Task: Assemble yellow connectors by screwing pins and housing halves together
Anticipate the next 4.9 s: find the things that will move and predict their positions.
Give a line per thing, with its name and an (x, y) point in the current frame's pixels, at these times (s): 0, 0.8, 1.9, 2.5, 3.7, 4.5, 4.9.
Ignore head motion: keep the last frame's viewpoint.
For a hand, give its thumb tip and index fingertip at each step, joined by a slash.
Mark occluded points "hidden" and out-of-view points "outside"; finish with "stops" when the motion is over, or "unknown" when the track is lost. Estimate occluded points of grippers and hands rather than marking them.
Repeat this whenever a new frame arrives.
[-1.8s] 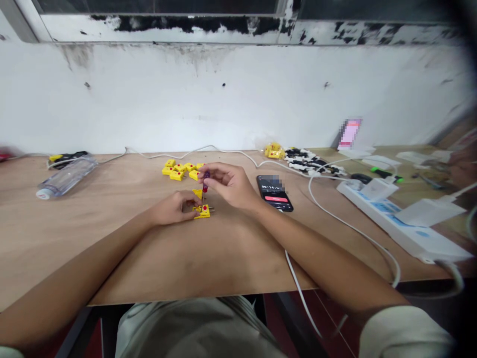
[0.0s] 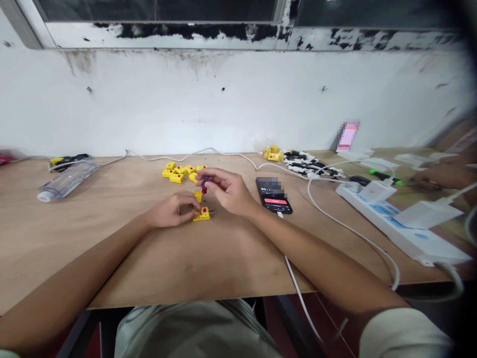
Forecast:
small purple and red screwdriver: (204, 190) (214, 179) (215, 178) (210, 190) stops
left hand: (197, 214)/(201, 214) (199, 202)/(201, 203) (204, 215)/(204, 207) (198, 223)/(203, 217) (200, 223)/(207, 216) stops
right hand: (206, 184)/(196, 173) (214, 173)/(210, 163) (212, 177)/(203, 172) (206, 182)/(202, 174) (198, 191)/(196, 185) (199, 187)/(198, 186) (204, 181)/(193, 179)

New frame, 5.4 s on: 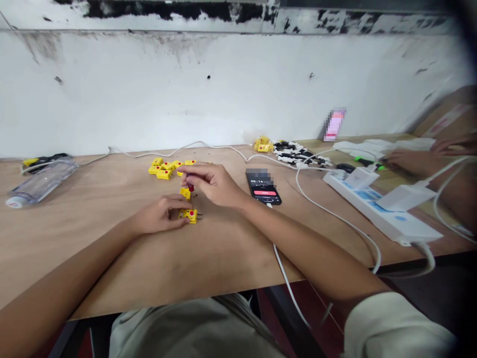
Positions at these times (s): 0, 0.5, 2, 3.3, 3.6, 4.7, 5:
left hand: (188, 220)/(197, 212) (188, 221)/(197, 212) (188, 221)/(197, 212) (189, 220)/(195, 212) (188, 220)/(195, 211) (191, 209)/(193, 212) (191, 209)/(192, 212)

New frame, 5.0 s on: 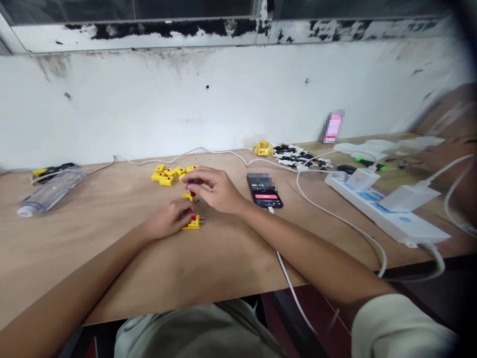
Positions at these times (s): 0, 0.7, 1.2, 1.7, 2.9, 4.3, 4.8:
small purple and red screwdriver: (193, 194) (208, 183) (199, 191) (194, 198) stops
left hand: (194, 215)/(195, 218) (196, 201)/(197, 203) (190, 215)/(196, 210) (194, 227)/(199, 217) stops
right hand: (190, 185)/(182, 184) (205, 170)/(199, 168) (193, 181)/(189, 173) (186, 192)/(186, 188) (183, 202)/(178, 198) (185, 197)/(180, 193) (185, 196)/(180, 195)

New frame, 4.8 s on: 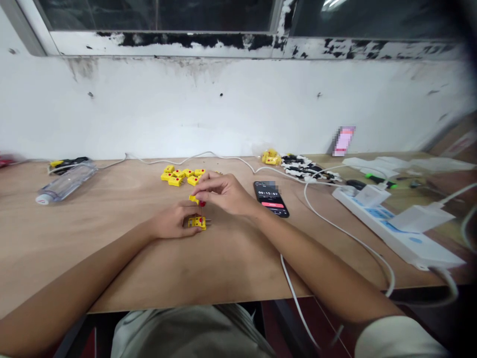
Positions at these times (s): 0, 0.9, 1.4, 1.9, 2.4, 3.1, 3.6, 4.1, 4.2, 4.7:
right hand: (196, 197)/(191, 196) (203, 190)/(192, 190) (201, 196)/(191, 197) (199, 202)/(187, 201) (197, 203)/(192, 200) (202, 195)/(189, 189) (200, 198)/(188, 191) stops

